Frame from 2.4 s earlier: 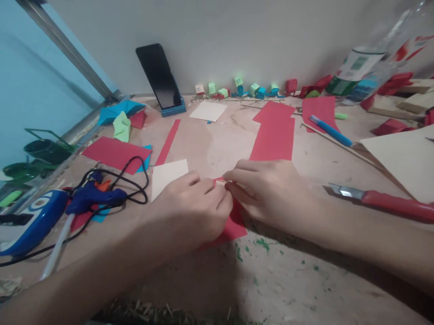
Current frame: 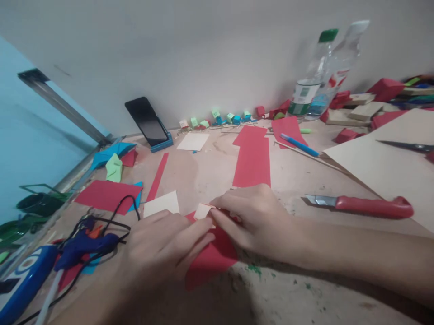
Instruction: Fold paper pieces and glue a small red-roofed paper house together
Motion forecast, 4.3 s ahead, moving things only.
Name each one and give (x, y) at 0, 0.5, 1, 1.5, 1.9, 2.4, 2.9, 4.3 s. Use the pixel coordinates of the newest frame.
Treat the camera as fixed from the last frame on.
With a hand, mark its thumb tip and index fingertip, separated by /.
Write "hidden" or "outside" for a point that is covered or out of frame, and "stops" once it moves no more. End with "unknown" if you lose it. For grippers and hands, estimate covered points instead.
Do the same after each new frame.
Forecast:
small peach paper box: (203, 212) (199, 203) (193, 194) (200, 199) (203, 201) (205, 204) stops
small red paper box: hidden (233, 226) (219, 217) (213, 198) (212, 194) (213, 195) (213, 203) (211, 201)
left hand: (206, 229)/(210, 225) (192, 211)/(197, 194) (195, 202)/(191, 185) (204, 208)/(203, 189) (208, 211)/(208, 191) (211, 214)/(209, 192) (213, 216)/(211, 196) (210, 214)/(212, 198)
right hand: (212, 209)/(220, 221) (221, 192)/(223, 212) (225, 233)/(221, 233) (216, 204)/(210, 190) (213, 198)/(207, 184) (213, 204)/(209, 185) (218, 206)/(208, 201) (219, 208)/(206, 211)

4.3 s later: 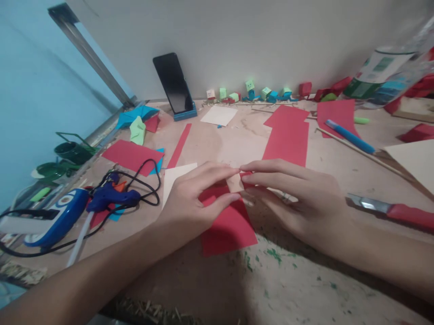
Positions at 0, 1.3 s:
small peach paper box: (235, 182) (227, 178)
left hand: (238, 192)/(244, 176) (236, 185)/(235, 168)
right hand: (255, 188)/(240, 188) (242, 187)/(237, 177)

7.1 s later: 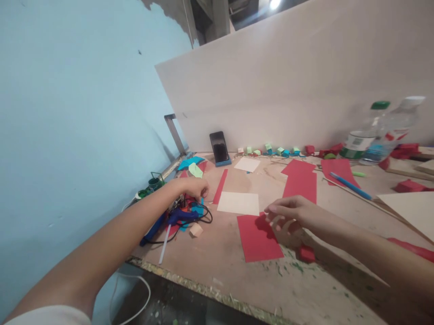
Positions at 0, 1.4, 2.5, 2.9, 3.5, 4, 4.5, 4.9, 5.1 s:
small red paper box: (307, 254) (307, 254) (309, 219) (280, 192) stops
cream paper sheet: (239, 203) (239, 203) (240, 203) (240, 201) (265, 229) (276, 276) (289, 263) (314, 273) (314, 273)
blue paper strip: hidden (226, 175) (213, 189) stops
red utility knife: (407, 246) (407, 246) (407, 246) (407, 246) (407, 246) (407, 246) (388, 245) (334, 239) (325, 246)
left hand: (206, 200)/(207, 197) (226, 179)/(224, 179) (237, 208)/(237, 190) (239, 209)/(239, 192) (268, 222)/(263, 191) (261, 250)/(267, 251) (281, 291)/(285, 275) outside/(310, 311) unknown
right hand: (263, 206)/(266, 218) (285, 219)/(285, 229) (309, 224)/(298, 221) (301, 223)/(291, 215) (296, 239)/(286, 210) (369, 258)/(357, 249) (405, 258)/(392, 247) (357, 268)/(337, 251) (356, 284)/(326, 258)

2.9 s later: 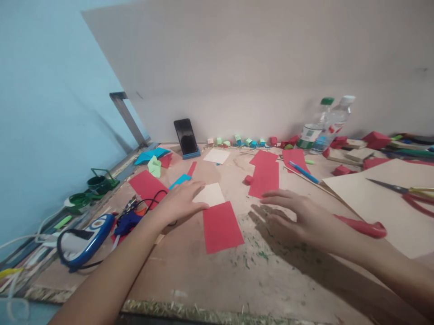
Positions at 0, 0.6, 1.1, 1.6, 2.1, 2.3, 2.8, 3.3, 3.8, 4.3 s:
cream paper sheet: (209, 195) (233, 223) (243, 271) (257, 252) (280, 267) stops
red utility knife: (353, 225) (353, 225) (353, 225) (335, 222) (297, 225) (289, 232) (284, 233) (284, 236) (285, 240) (298, 243)
left hand: (208, 204)/(208, 185) (236, 217)/(232, 183) (230, 246)/(236, 246) (249, 285)/(253, 267) outside/(275, 296) unknown
right hand: (268, 212)/(258, 204) (263, 230)/(254, 200) (321, 236)/(312, 228) (343, 229)/(334, 221) (312, 246)/(297, 233) (311, 260)/(288, 241) (306, 260)/(284, 243) (304, 261)/(282, 248) (308, 268)/(285, 250) (319, 269)/(296, 254)

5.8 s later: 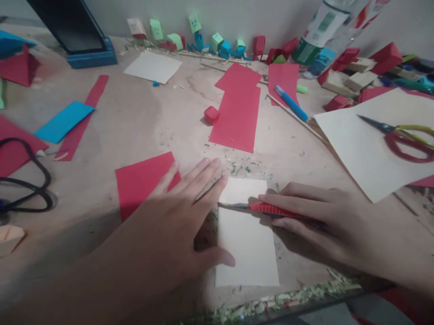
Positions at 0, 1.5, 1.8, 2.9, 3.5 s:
cream paper sheet: (245, 232) (245, 232) (245, 232) (317, 181) (254, 214)
red utility knife: (268, 209) hidden (385, 188) (395, 195) (395, 195)
narrow cream paper strip: hidden (236, 180) (231, 187) (203, 163) (122, 136)
left hand: (235, 258)/(227, 177) (229, 256)/(217, 171) (211, 199)/(214, 169) (165, 166)/(167, 179) (228, 224)/(232, 210)

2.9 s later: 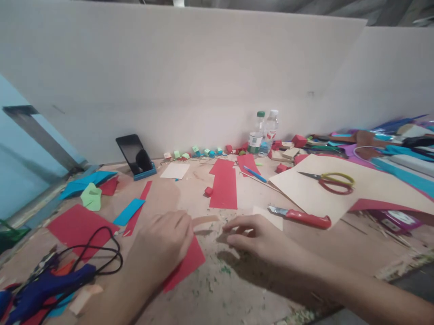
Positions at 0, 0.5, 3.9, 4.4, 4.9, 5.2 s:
cream paper sheet: (267, 218) (243, 253) (226, 234) (230, 243) (226, 242) (215, 210)
narrow cream paper strip: (205, 220) (160, 213) stops
left hand: (187, 223)/(187, 232) (222, 255)/(225, 248) (216, 268)/(214, 226) (215, 280)/(215, 279) (202, 246)/(203, 244) (202, 232)/(205, 230)
right hand: (225, 239)/(222, 237) (265, 287)/(251, 282) (296, 227)/(294, 215) (258, 270)/(246, 276) (229, 221)/(247, 257) (211, 208)/(216, 222)

